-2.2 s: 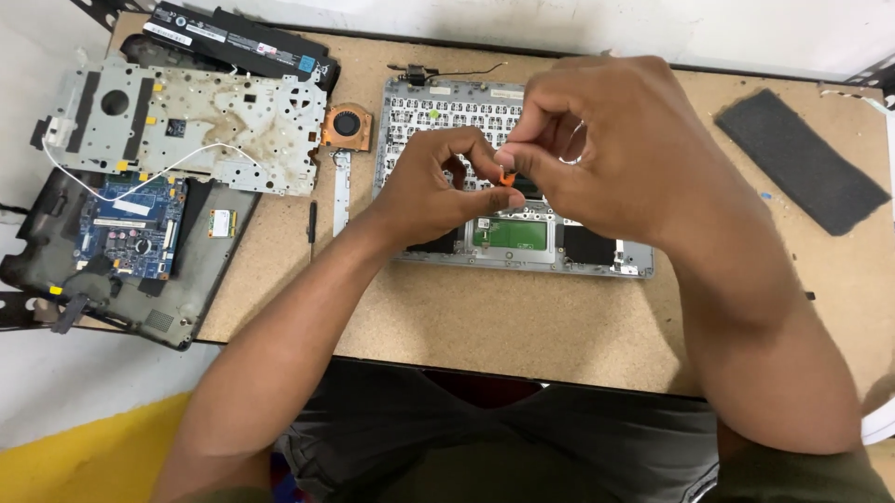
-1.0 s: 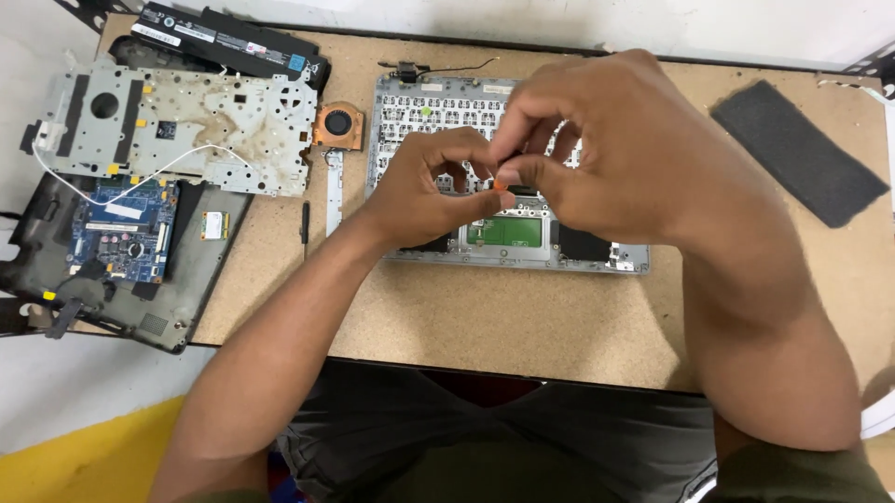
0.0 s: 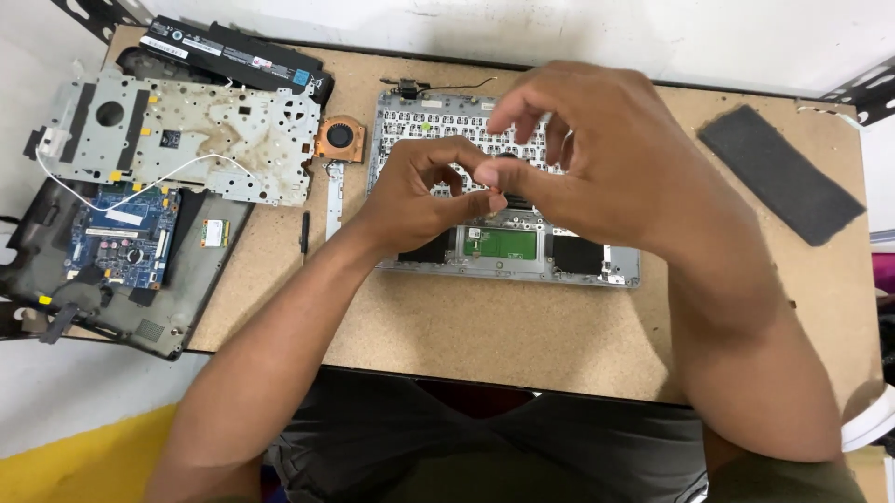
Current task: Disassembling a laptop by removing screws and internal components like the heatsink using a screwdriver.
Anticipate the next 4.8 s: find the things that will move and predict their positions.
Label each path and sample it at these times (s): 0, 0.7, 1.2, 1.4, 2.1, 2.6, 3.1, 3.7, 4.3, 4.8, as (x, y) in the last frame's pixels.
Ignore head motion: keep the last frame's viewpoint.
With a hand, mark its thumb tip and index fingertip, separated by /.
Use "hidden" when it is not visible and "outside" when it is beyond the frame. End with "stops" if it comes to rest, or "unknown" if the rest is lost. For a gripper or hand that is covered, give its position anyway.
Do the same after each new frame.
orange and black screwdriver: (496, 183) (500, 173) (497, 181) (500, 182) (497, 178) (502, 174) (500, 176) (498, 174) (501, 177) (520, 159)
left hand: (503, 199)/(502, 186) (503, 196)/(505, 182) (507, 206)/(503, 190) (504, 199)/(510, 185) (503, 202)/(506, 193) (506, 203)/(502, 191) (506, 206)/(501, 189) (506, 204)/(504, 190) (507, 206)/(508, 180) (488, 218)/(497, 174)
right hand: (476, 175)/(495, 148) (505, 163)/(484, 159) (494, 173)/(490, 163) (511, 170)/(476, 162) (480, 181)/(485, 148) (491, 188)/(486, 152) (491, 182)/(476, 131) (487, 188)/(486, 148) (504, 167)/(500, 146) (525, 129)/(536, 105)

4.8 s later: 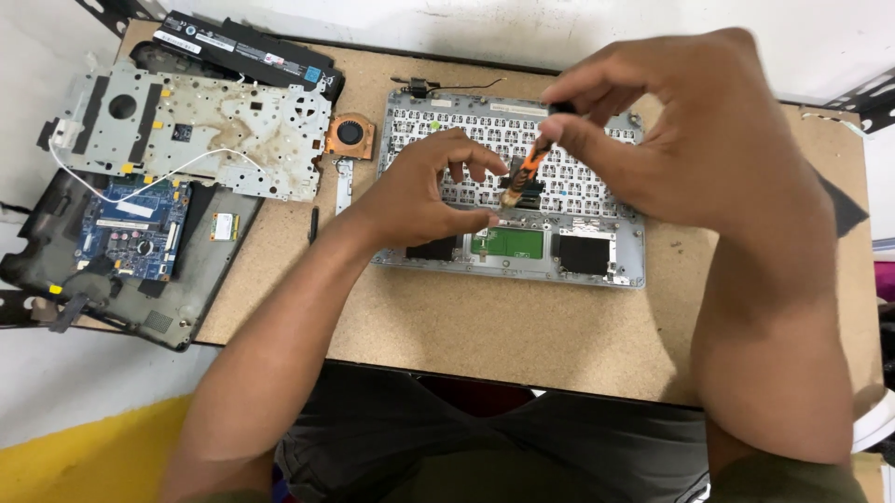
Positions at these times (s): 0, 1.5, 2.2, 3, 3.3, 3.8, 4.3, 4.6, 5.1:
orange and black screwdriver: (533, 158) (620, 125) (633, 122) (480, 157) (475, 162) stops
left hand: (497, 217)/(506, 174) (632, 274)/(632, 287) (651, 263)/(656, 254) (487, 176)/(491, 163) (481, 179)/(490, 165) (482, 180)/(488, 169) (482, 181)/(485, 176) (481, 180)/(484, 181) (482, 181)/(490, 170)
right hand: (538, 128)/(549, 105) (657, 64)/(678, 42) (661, 66)/(683, 40) (471, 137)/(466, 111) (462, 139)/(461, 117) stops

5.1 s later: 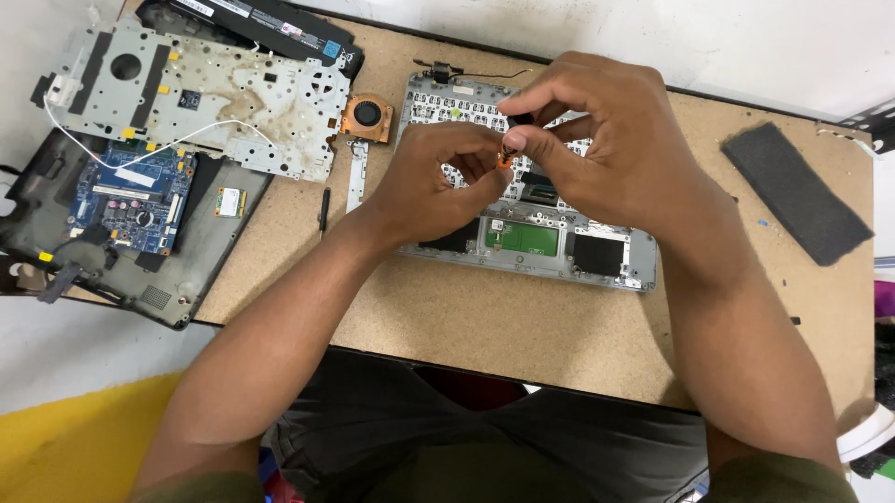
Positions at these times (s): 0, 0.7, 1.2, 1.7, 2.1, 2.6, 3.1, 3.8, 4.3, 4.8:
left hand: (512, 173)/(520, 162) (522, 178)/(522, 174) (511, 190)/(511, 185) (512, 197)/(505, 182) (520, 190)/(488, 182) (516, 181)/(508, 174) (519, 192)/(518, 182) (519, 191)/(530, 185) (521, 190)/(523, 173) (517, 189)/(507, 168)
right hand: (500, 131)/(500, 110) (505, 162)/(507, 150) (491, 164)/(501, 149) (485, 167)/(489, 157) (499, 170)/(494, 161) (482, 162)/(484, 146) (494, 165)/(489, 155) (503, 162)/(500, 149) (512, 144)/(505, 130) (498, 148)/(506, 131)

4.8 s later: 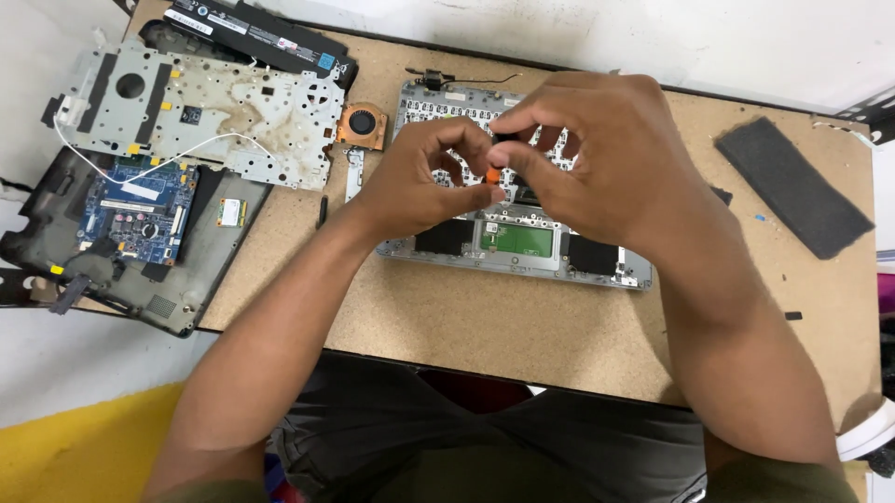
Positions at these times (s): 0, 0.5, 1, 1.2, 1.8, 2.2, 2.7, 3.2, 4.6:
right hand: (483, 152)/(491, 135) (502, 152)/(476, 144) (470, 156)/(474, 138) (488, 150)/(472, 151) (477, 162)/(463, 155) (473, 162)/(487, 136) (481, 160)/(487, 125) (485, 155)/(484, 127) (499, 142)/(480, 125)

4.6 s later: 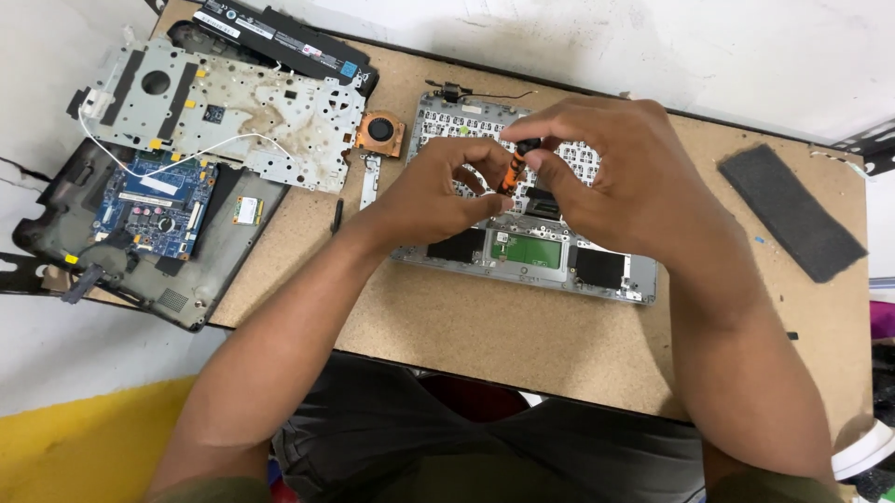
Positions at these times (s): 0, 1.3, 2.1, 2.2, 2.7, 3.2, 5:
orange and black screwdriver: (515, 169) (514, 168) (515, 161) (516, 161) (509, 173) (540, 157) (767, 79)
left hand: (519, 204)/(514, 186) (526, 202)/(514, 180) (520, 194)/(509, 184) (520, 194)/(507, 184) (523, 199)/(505, 187) (494, 213)/(509, 182) (675, 260)/(662, 278)
right hand: (523, 154)/(504, 136) (496, 172)/(492, 155) (528, 113)/(582, 90) (576, 73)/(644, 95) (504, 129)/(544, 120) (519, 139)/(540, 144) outside/(829, 37)

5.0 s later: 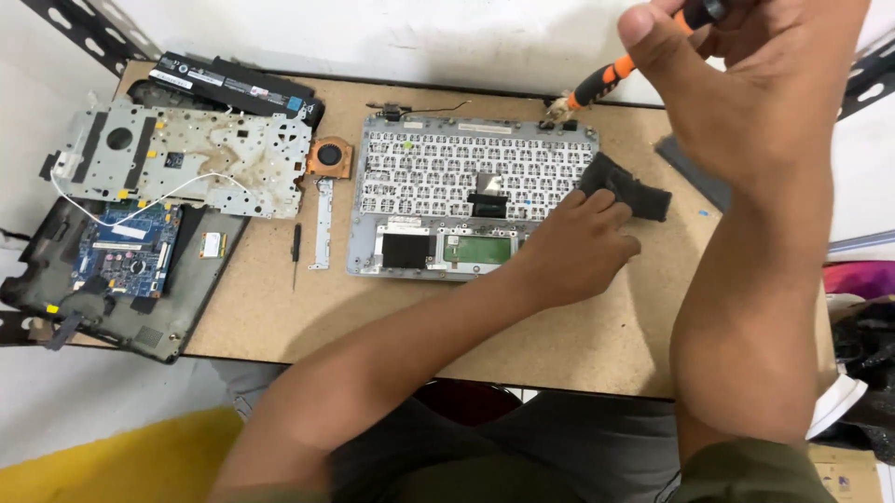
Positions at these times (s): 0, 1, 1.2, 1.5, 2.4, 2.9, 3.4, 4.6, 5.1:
orange and black screwdriver: (622, 66) (604, 84) (543, 97) (512, 99) (513, 142) (520, 157) (454, 184) (463, 137) (466, 128)
left hand: (614, 241)/(606, 260) (469, 130)/(472, 133) (411, 117)/(407, 128) (376, 116)/(387, 106) (355, 121)/(377, 104) (361, 123)/(381, 112) (393, 125)/(427, 138) (440, 187)/(437, 180) (446, 183)/(433, 175)
right hand: outside/(663, 23) (587, 41)/(613, 52) (538, 70)/(550, 68) (515, 68)/(517, 68) (489, 88)/(483, 89) (480, 121)/(478, 116) (434, 158)/(426, 157) (462, 92)/(458, 77) (454, 84)/(468, 74)

